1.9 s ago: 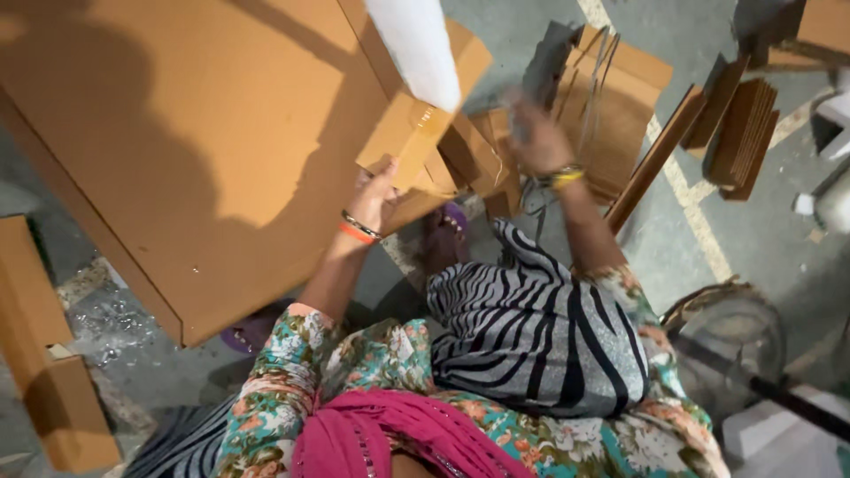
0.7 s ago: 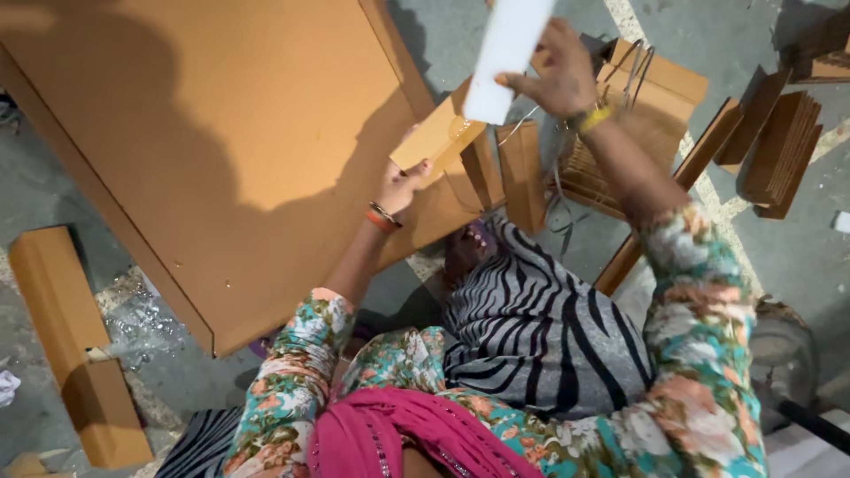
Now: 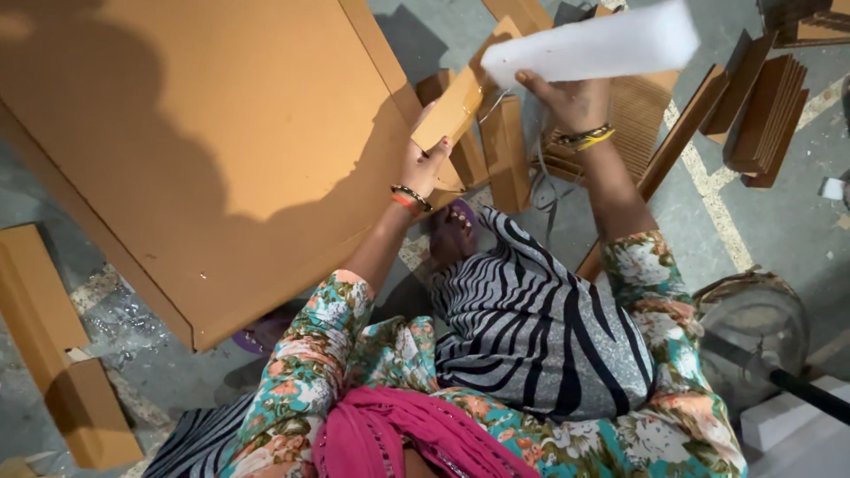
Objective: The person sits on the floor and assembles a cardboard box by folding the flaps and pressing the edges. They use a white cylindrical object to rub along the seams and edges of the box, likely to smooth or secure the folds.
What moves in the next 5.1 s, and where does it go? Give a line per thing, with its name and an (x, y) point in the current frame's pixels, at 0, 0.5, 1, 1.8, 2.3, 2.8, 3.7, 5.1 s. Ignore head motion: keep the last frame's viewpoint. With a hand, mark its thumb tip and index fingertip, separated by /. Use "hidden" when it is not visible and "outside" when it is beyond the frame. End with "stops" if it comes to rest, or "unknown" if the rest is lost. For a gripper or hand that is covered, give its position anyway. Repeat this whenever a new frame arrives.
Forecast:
white foam strip: (591, 48) (570, 73) (535, 114) (574, 90) (536, 136) (602, 76) (558, 128) (600, 102)
folded brown cardboard strip with tape: (466, 88) (466, 91) (469, 88) (476, 94) (483, 89) (484, 91) (471, 83) (466, 89)
left hand: (447, 139)/(436, 106) (446, 142)/(433, 107) (447, 144)/(436, 109) (453, 148)/(445, 110) (455, 147)/(449, 110) (456, 147)/(448, 109) (446, 141)/(434, 105) (432, 139)/(433, 130)
right hand: (523, 76)/(545, 54) (503, 87)/(507, 47) (505, 89)/(497, 70) (524, 77)/(524, 51) (489, 96)/(493, 76) (558, 46)/(576, 21) (505, 96)/(508, 80) (547, 68)/(553, 48)

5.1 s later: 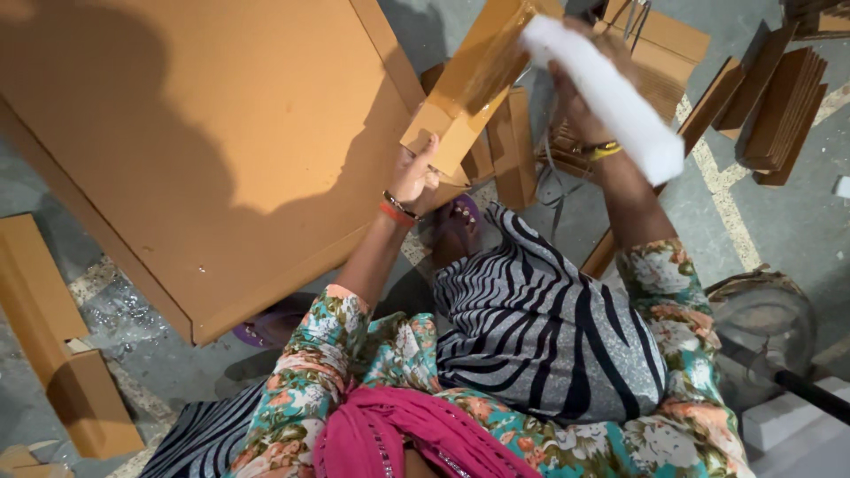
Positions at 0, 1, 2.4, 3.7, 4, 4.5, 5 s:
white foam strip: (604, 98) (578, 102) outside (573, 20) (553, 39) (575, 36) (537, 57)
folded brown cardboard strip with tape: (467, 82) (500, 23) (453, 27) (450, 73) (433, 80) (448, 59) (442, 44)
left hand: (432, 133)/(433, 124) (436, 62)/(462, 52) (393, 69)/(416, 53) (428, 58)/(439, 32) (420, 51)/(441, 31) (383, 30)/(452, 57) (379, 33)/(454, 63)
right hand: (550, 63)/(557, 42) (509, 119)/(509, 89) outside (497, 59)/(502, 52) (472, 75)/(480, 59) (512, 45)/(508, 42) (481, 67)/(478, 68)

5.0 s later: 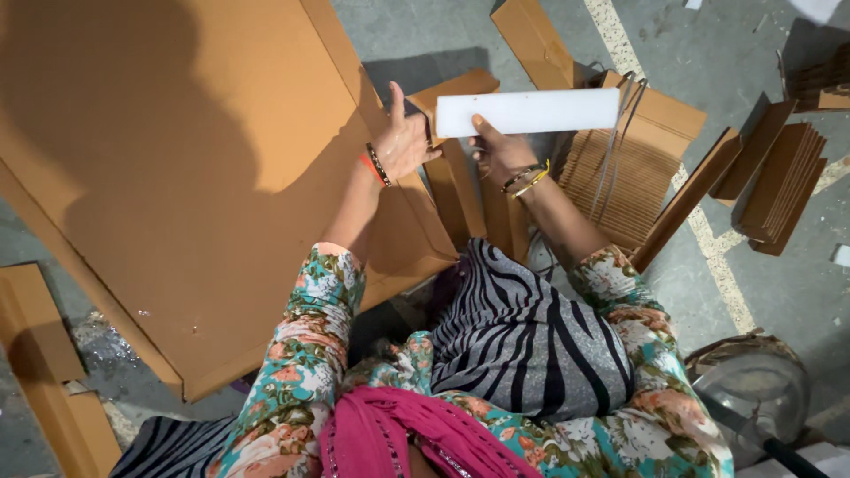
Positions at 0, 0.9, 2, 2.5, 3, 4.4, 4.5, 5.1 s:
white foam strip: (527, 112) (625, 13) (659, 75) (622, 129) (558, 216) (613, 174) (608, 176) (546, 239)
folded brown cardboard strip with tape: (445, 97) (429, 32) (508, 68) stops
folded brown cardboard strip with tape: (537, 46) (537, 46) (477, 81) (487, 107) (491, 111) (480, 158) (477, 161) (468, 151)
left hand: (389, 86)/(453, 114) outside (443, 90)/(452, 89) (450, 137)/(456, 126) (448, 142)/(461, 134) (443, 193)/(462, 184) (443, 195)/(461, 186) (420, 173)/(456, 163)
right hand: (478, 118)/(474, 119) (583, 23)/(594, 22) (582, 78)/(584, 74) (568, 94)/(580, 69) (515, 176)/(520, 144) (566, 137)/(577, 117) (552, 143)/(562, 120) (484, 226)/(469, 200)

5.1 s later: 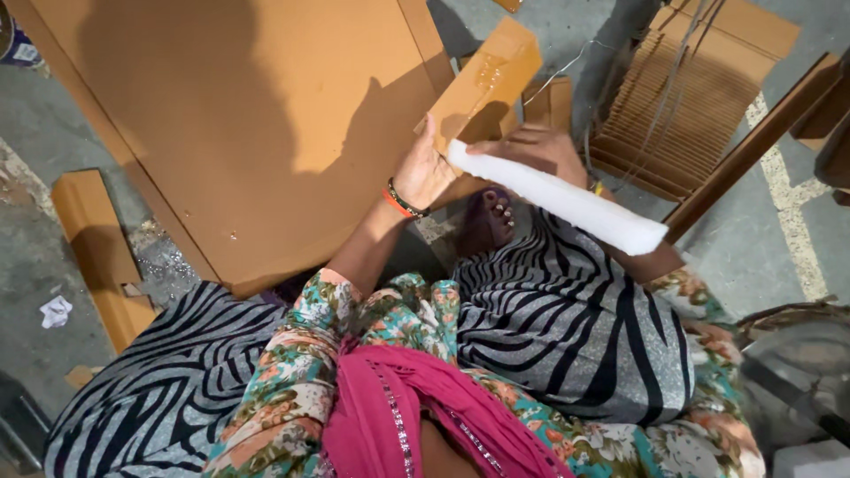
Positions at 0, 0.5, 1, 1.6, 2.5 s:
white foam strip: (556, 197) (590, 183) (555, 129) (605, 118) (616, 127)
folded brown cardboard strip with tape: (481, 90) (479, 78) (496, 92) (496, 85) (505, 94)
left hand: (427, 116)/(468, 105) (420, 115)/(455, 102) (464, 135)/(477, 118) (474, 135)/(478, 96) (481, 153)/(481, 109)
right hand: (489, 180)/(473, 150) (536, 172)/(502, 148) (552, 76)/(549, 41) (524, 109)/(526, 70) (531, 120)/(533, 86)

